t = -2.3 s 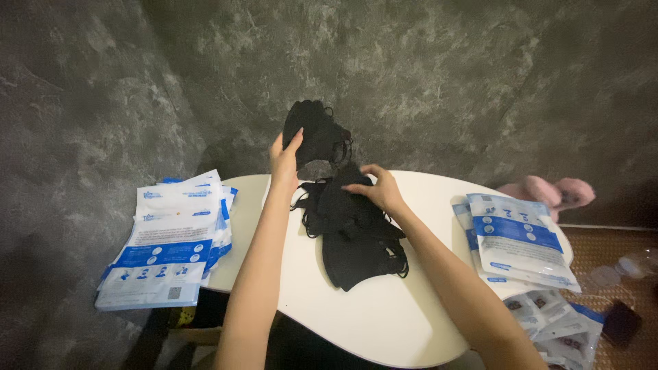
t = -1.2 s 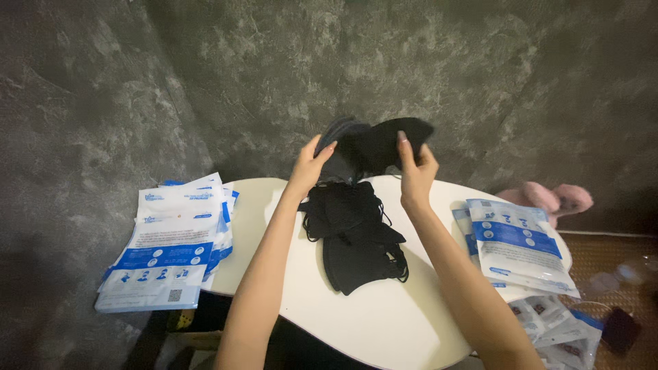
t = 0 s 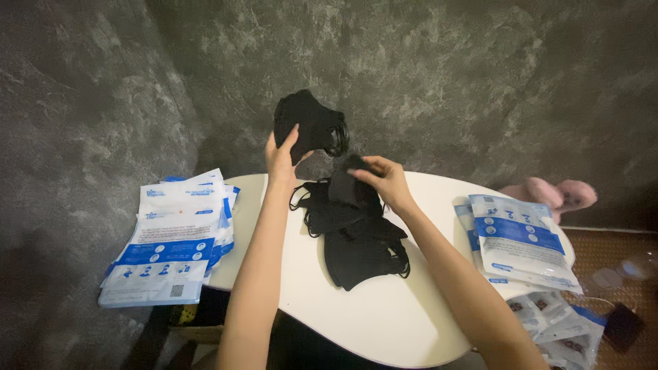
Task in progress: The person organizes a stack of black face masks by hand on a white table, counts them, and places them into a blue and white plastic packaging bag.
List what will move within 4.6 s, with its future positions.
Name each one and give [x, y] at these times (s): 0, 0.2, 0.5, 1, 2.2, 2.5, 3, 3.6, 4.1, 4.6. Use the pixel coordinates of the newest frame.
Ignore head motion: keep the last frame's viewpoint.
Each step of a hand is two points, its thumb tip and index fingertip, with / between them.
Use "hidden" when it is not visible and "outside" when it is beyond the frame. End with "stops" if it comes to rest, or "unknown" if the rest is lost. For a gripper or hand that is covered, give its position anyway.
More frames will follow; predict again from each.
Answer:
stack of black face masks: [306, 123] [312, 126] [328, 129] [355, 140] [318, 133] [320, 137] [348, 141] [353, 147] [324, 128] [329, 134]
black face mask: [350, 183] [357, 172] [361, 172] [368, 158] hidden hidden hidden hidden hidden hidden
black face mask: hidden hidden hidden hidden [350, 198] [355, 195] [356, 172] hidden hidden hidden
left hand: [298, 125]/[292, 124] [302, 130]/[288, 126] [325, 135]/[301, 127] [352, 149]/[358, 134] [308, 125]/[299, 126] [312, 128]/[302, 126] [352, 147]/[348, 137] [348, 151]/[338, 133] [316, 127]/[292, 123] [322, 131]/[306, 121]
right hand: [354, 173]/[359, 161] [361, 161]/[361, 151] [360, 162]/[367, 140] [365, 153]/[377, 121] [361, 199]/[374, 177] [373, 179]/[370, 152] [370, 158]/[362, 157] [379, 143]/[386, 145] [341, 229]/[333, 197] [328, 230]/[319, 200]

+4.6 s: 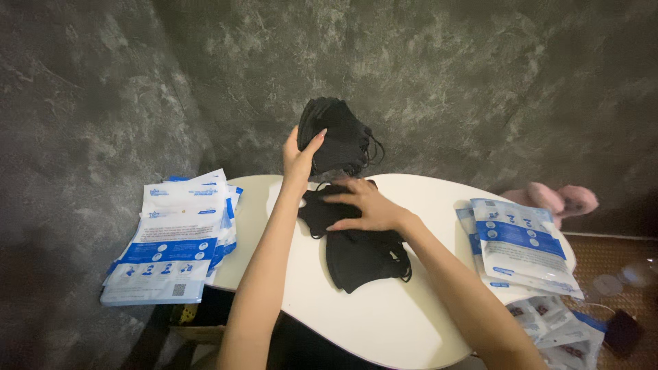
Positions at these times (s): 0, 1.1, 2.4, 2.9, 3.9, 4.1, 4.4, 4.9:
stack of black face masks: [333, 135] [359, 161] [347, 146] [360, 151] [373, 147] [390, 153] [398, 154] [381, 174]
left hand: [326, 132]/[310, 122] [368, 174]/[374, 152] [344, 145]/[340, 132] [355, 148]/[354, 131] [370, 159]/[370, 119] [378, 168]/[382, 140] [383, 176]/[388, 153] [379, 181]/[374, 143]
right hand: [331, 230]/[322, 200] [361, 169]/[381, 169] [364, 180]/[377, 171] [387, 148]/[410, 106] [370, 150]/[398, 124] [383, 139]/[409, 120] [385, 140]/[404, 116] [375, 159]/[375, 161]

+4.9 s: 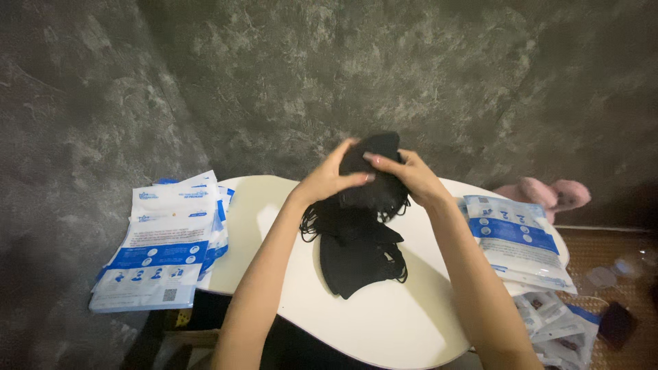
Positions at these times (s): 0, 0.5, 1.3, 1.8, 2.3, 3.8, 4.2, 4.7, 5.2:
stack of black face masks: [372, 173] [356, 164] [350, 162] [353, 158] [358, 169] [358, 168] [353, 169] [350, 174] [347, 176]
left hand: [369, 179]/[364, 142] [360, 162]/[356, 124] [341, 133]/[341, 114] [344, 140]/[349, 134] [357, 147]/[365, 144] [346, 139]/[355, 126] [252, 181]/[217, 175] [225, 203]/[173, 195] [239, 208]/[185, 198]
right hand: [365, 158]/[366, 160] [367, 147]/[355, 145] [344, 144]/[355, 145] [345, 187]/[382, 108] [350, 168]/[354, 140] [364, 155]/[356, 148] [362, 154]/[355, 152] [354, 154]/[348, 156] [352, 157]/[347, 158]

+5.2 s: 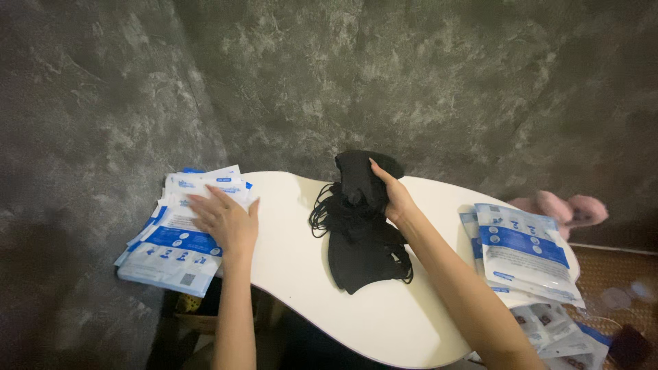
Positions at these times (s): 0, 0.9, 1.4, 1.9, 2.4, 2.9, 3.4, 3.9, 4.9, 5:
stack of black face masks: [364, 178] [382, 170] [394, 163] [394, 166] [379, 174] [361, 178] [383, 162] [410, 155] [383, 156] [388, 156]
blue and white plastic packaging bag: [180, 241] [333, 129] [356, 138] [363, 126] [357, 129] [331, 115] [326, 131] [366, 105] [336, 118] [341, 122]
left hand: [258, 202]/[207, 188] [342, 147]/[368, 131] [378, 175]/[380, 142] [367, 170]/[373, 146] [350, 163]/[350, 157] [328, 160]/[330, 145] [348, 165]/[366, 141] [341, 151]/[311, 144] [366, 166]/[356, 151] [369, 171]/[363, 157]
right hand: [371, 159]/[365, 160] [378, 151]/[379, 149] [385, 151]/[382, 151] [385, 149]/[385, 139] [380, 165]/[375, 162] [371, 172]/[373, 157] [383, 155]/[385, 142] [416, 133]/[435, 109] [374, 160]/[377, 159] [380, 161]/[384, 161]

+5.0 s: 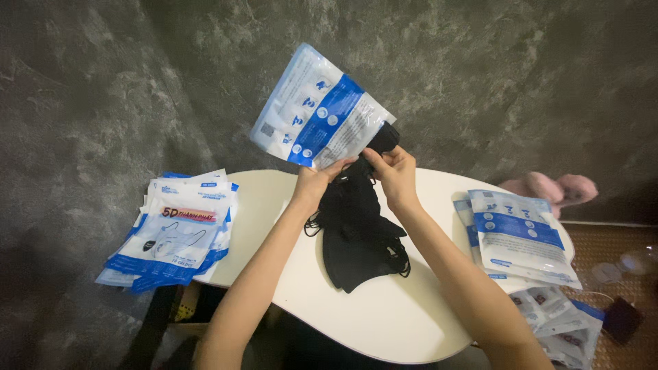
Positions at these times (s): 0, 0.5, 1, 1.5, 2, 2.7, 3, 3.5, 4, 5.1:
blue and white plastic packaging bag: [323, 112] [311, 109] [344, 122] [315, 122] [457, 131] [517, 225] stops
stack of black face masks: [347, 202] [347, 202] [347, 202] [347, 202] [347, 202] [350, 206] [354, 205] [354, 166] [372, 185] [366, 184]
left hand: [356, 162]/[348, 147] [347, 153]/[339, 141] [346, 146]/[342, 133] [322, 140]/[318, 132] [354, 155]/[367, 157] [358, 231]/[361, 179] [355, 226]/[368, 204] [353, 160]/[347, 162] [351, 163]/[342, 169] [351, 158]/[358, 149]
right hand: [366, 150]/[370, 150] [358, 154]/[364, 158] [360, 154]/[364, 149] [366, 151]/[358, 150] [469, 159]/[479, 112] [473, 255]/[476, 207] [367, 221]/[365, 182] [377, 177]/[388, 152] [380, 174]/[382, 162] [350, 196]/[367, 161]

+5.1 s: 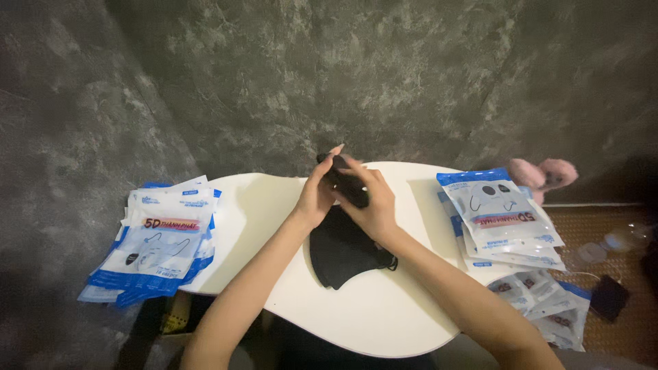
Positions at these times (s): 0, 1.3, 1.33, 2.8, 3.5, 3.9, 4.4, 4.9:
stack of black face masks: [345, 181] [349, 166] [345, 165] [333, 140] [335, 138] [328, 147] stops
left hand: [332, 156]/[340, 146] [332, 150]/[332, 153] [330, 149]/[330, 153] [312, 137]/[329, 125] [315, 134]/[326, 124] [324, 147]/[322, 140] [314, 144]/[313, 138] [310, 130]/[304, 121]
right hand: [334, 194]/[347, 158] [344, 177]/[353, 155] [349, 175]/[352, 156] [354, 147]/[362, 115] [345, 154]/[346, 128] [346, 160]/[337, 137] [344, 159]/[335, 134] [333, 162]/[330, 134]

